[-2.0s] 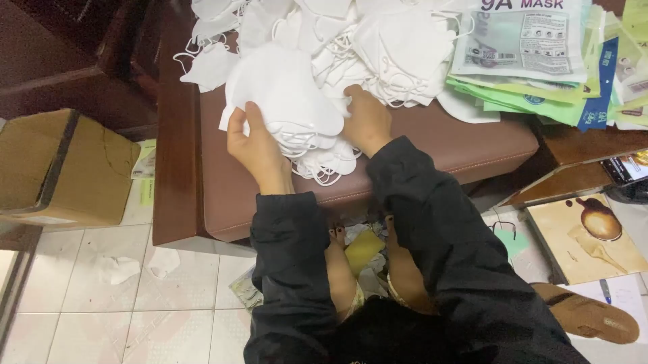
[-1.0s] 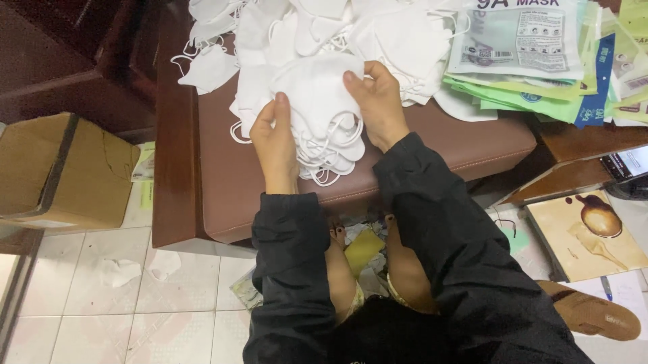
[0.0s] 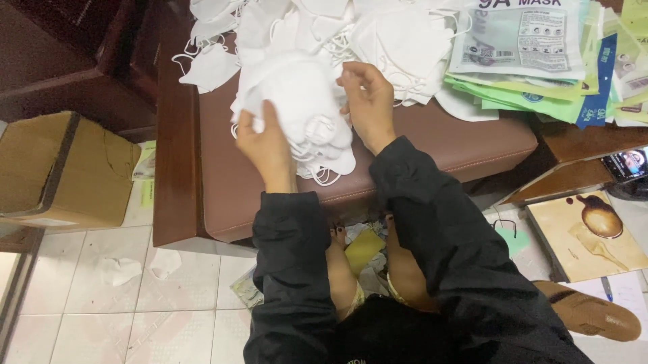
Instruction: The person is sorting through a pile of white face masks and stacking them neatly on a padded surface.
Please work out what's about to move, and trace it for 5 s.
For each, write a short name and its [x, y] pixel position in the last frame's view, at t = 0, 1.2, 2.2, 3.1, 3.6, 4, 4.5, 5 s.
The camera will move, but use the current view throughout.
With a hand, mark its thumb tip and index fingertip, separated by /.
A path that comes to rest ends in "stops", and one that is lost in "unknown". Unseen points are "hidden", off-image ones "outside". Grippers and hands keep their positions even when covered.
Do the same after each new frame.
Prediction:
stack of white face masks: [296, 103] [303, 108] [301, 115] [309, 125] [320, 130] [307, 123] [315, 125] [305, 107]
white face mask: hidden [368, 95] [335, 90] hidden hidden hidden hidden hidden
white face mask: hidden hidden hidden [365, 81] [320, 116] hidden hidden hidden
white face mask: hidden hidden hidden hidden hidden [368, 64] [333, 72] [303, 95]
left hand: [265, 101]/[263, 98] [273, 104]/[273, 93] [273, 102]/[276, 123] [282, 109]/[278, 103] [318, 100]/[304, 95] [290, 110]/[237, 83] [287, 94]/[282, 93] [278, 115]/[270, 91]
right hand: [346, 72]/[342, 67] [389, 77]/[391, 68] [365, 72]/[370, 71] [383, 73]/[391, 71] [323, 109]/[330, 98] [367, 84]/[392, 47] [352, 77]/[353, 74] [375, 74]/[394, 54]

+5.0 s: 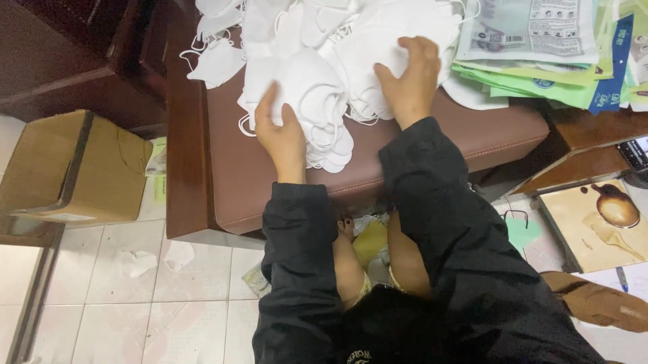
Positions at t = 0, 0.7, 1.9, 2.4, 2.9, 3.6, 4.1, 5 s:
white face mask: [380, 51] [357, 51] hidden hidden hidden hidden hidden hidden
white face mask: hidden hidden [374, 37] [317, 92] hidden hidden hidden hidden
white face mask: hidden hidden hidden hidden [372, 72] [370, 61] [355, 52] hidden
left hand: [282, 109]/[274, 86] [279, 87]/[295, 91] [285, 107]/[278, 87] [295, 108]/[278, 86] [292, 108]/[291, 95] [293, 108]/[291, 96] [275, 92]/[286, 100] [288, 99]/[294, 101]
right hand: [380, 65]/[399, 44] [393, 45]/[399, 45] [403, 33]/[407, 43] [339, 87]/[346, 96] [389, 69]/[395, 60] [389, 59]/[391, 55] [394, 43]/[392, 39] [336, 78]/[341, 65]

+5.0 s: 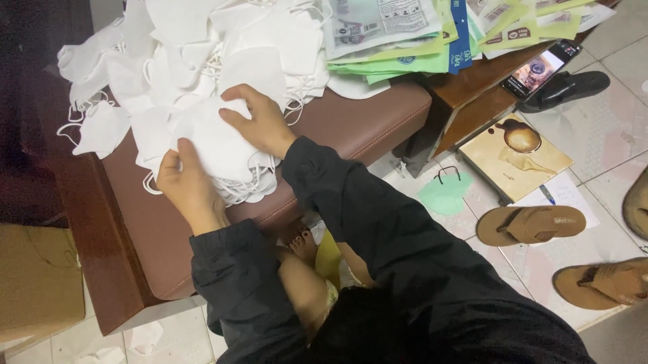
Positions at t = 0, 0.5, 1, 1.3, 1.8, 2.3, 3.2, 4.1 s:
stack of white face masks: [215, 147] [207, 150] [215, 144] [189, 142] [171, 142] [189, 141] [192, 142] [206, 144]
white face mask: [253, 73] [222, 107] [213, 134] hidden hidden hidden hidden hidden
white face mask: hidden hidden hidden hidden hidden [238, 108] [243, 118] [203, 132]
left hand: [183, 144]/[191, 143] [159, 151]/[169, 179] [158, 141]/[180, 127] [153, 157]/[138, 147] [136, 164]/[121, 156] [151, 153]/[139, 147] [154, 151]/[147, 142] [187, 132]/[166, 131]
right hand: [221, 109]/[223, 94] [252, 71]/[257, 70] [230, 97]/[234, 96] [239, 93]/[237, 91] [200, 165]/[206, 125] [254, 90]/[252, 75] [249, 120]/[242, 107] [217, 108]/[220, 109]

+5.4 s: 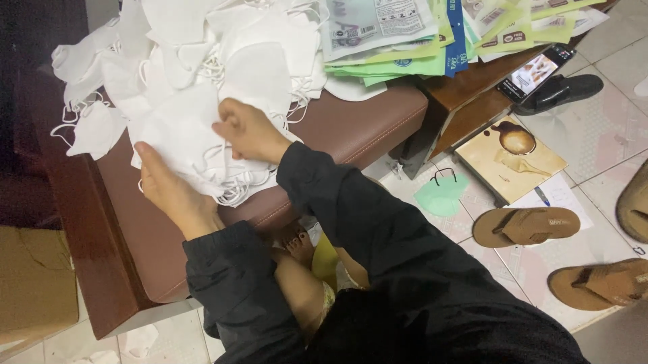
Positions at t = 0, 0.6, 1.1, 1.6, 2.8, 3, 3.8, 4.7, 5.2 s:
stack of white face masks: [192, 147] [169, 144] [169, 144] [196, 143] [167, 134] [150, 143] [139, 140] [153, 139] [203, 147]
white face mask: hidden [237, 120] [223, 82] [194, 130] hidden hidden hidden hidden hidden
white face mask: hidden hidden hidden hidden hidden hidden [242, 96] [241, 99] [206, 135]
left hand: [142, 131]/[153, 126] [143, 144]/[129, 147] [148, 152]/[128, 145] [175, 139]/[150, 136] [161, 154]/[145, 145] [145, 160]/[128, 153] [135, 165]/[123, 155] [155, 157]/[149, 143] [191, 138]/[199, 137]
right hand: [216, 125]/[220, 121] [244, 136]/[243, 107] [254, 66]/[260, 65] [222, 115]/[225, 100] [227, 92]/[231, 81] [217, 151]/[220, 121] [259, 72]/[267, 45] [267, 70]/[262, 68] [227, 95]/[225, 96]

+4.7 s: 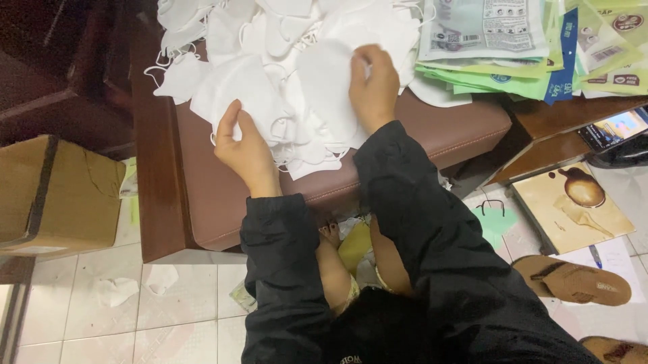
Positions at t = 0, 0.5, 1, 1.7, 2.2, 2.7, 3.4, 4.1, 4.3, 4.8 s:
stack of white face masks: [243, 99] [284, 117] [280, 109] [276, 115] [273, 115] [287, 118] [285, 115] [285, 116] [280, 109] [270, 108]
white face mask: [329, 81] [291, 107] hidden hidden hidden hidden hidden hidden hidden hidden
white face mask: hidden hidden [327, 83] [276, 107] hidden hidden hidden hidden hidden hidden
white face mask: hidden hidden hidden hidden [338, 80] [300, 88] [285, 107] hidden hidden hidden
white face mask: hidden hidden hidden hidden hidden hidden [346, 73] [284, 102] hidden hidden
white face mask: hidden hidden hidden hidden hidden hidden hidden hidden [345, 61] [344, 48]
left hand: [240, 116]/[238, 102] [276, 107]/[282, 107] [260, 116]/[247, 94] [264, 113]/[240, 116] [261, 117]/[263, 102] [247, 97]/[269, 98] [266, 108]/[271, 100] [264, 104]/[257, 101] [268, 108]/[266, 106] [255, 106]/[225, 109]
right hand: [360, 59]/[355, 56] [319, 74]/[315, 74] [348, 84]/[353, 80] [327, 74]/[337, 63] [366, 67]/[366, 61] [329, 66]/[334, 64] [355, 77]/[366, 49] [301, 84]/[306, 83] [339, 75]/[359, 45] [359, 52]/[372, 27]

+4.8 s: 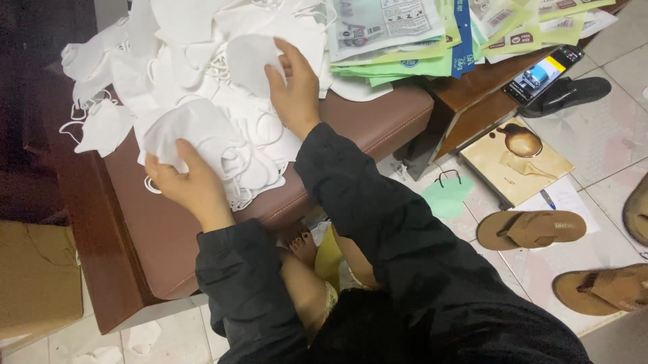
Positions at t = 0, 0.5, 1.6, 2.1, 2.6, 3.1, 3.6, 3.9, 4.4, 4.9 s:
stack of white face masks: [194, 142] [190, 142] [192, 144] [199, 145] [203, 150] [186, 139] [191, 137] [186, 139] [211, 147] [178, 138]
white face mask: [253, 66] [237, 82] [194, 140] hidden hidden hidden hidden hidden hidden hidden
white face mask: hidden hidden hidden [246, 90] [214, 89] [184, 129] hidden hidden hidden hidden
white face mask: hidden hidden hidden hidden hidden hidden hidden [253, 72] [215, 130] [179, 130]
left hand: [176, 144]/[147, 154] [170, 146]/[167, 138] [172, 156]/[107, 160] [181, 155]/[183, 138] [161, 137]/[174, 130] [166, 155]/[139, 143] [175, 152]/[169, 138] [166, 158]/[159, 141] [193, 140]/[187, 134] [150, 164]/[132, 151]
right hand: [269, 66]/[275, 40] [259, 65]/[254, 60] [250, 96]/[247, 96] [261, 90]/[256, 88] [252, 86]/[249, 82] [253, 117]/[242, 97] [263, 123]/[261, 111] [255, 83]/[251, 78] [218, 147]/[214, 147] [257, 140]/[261, 109]

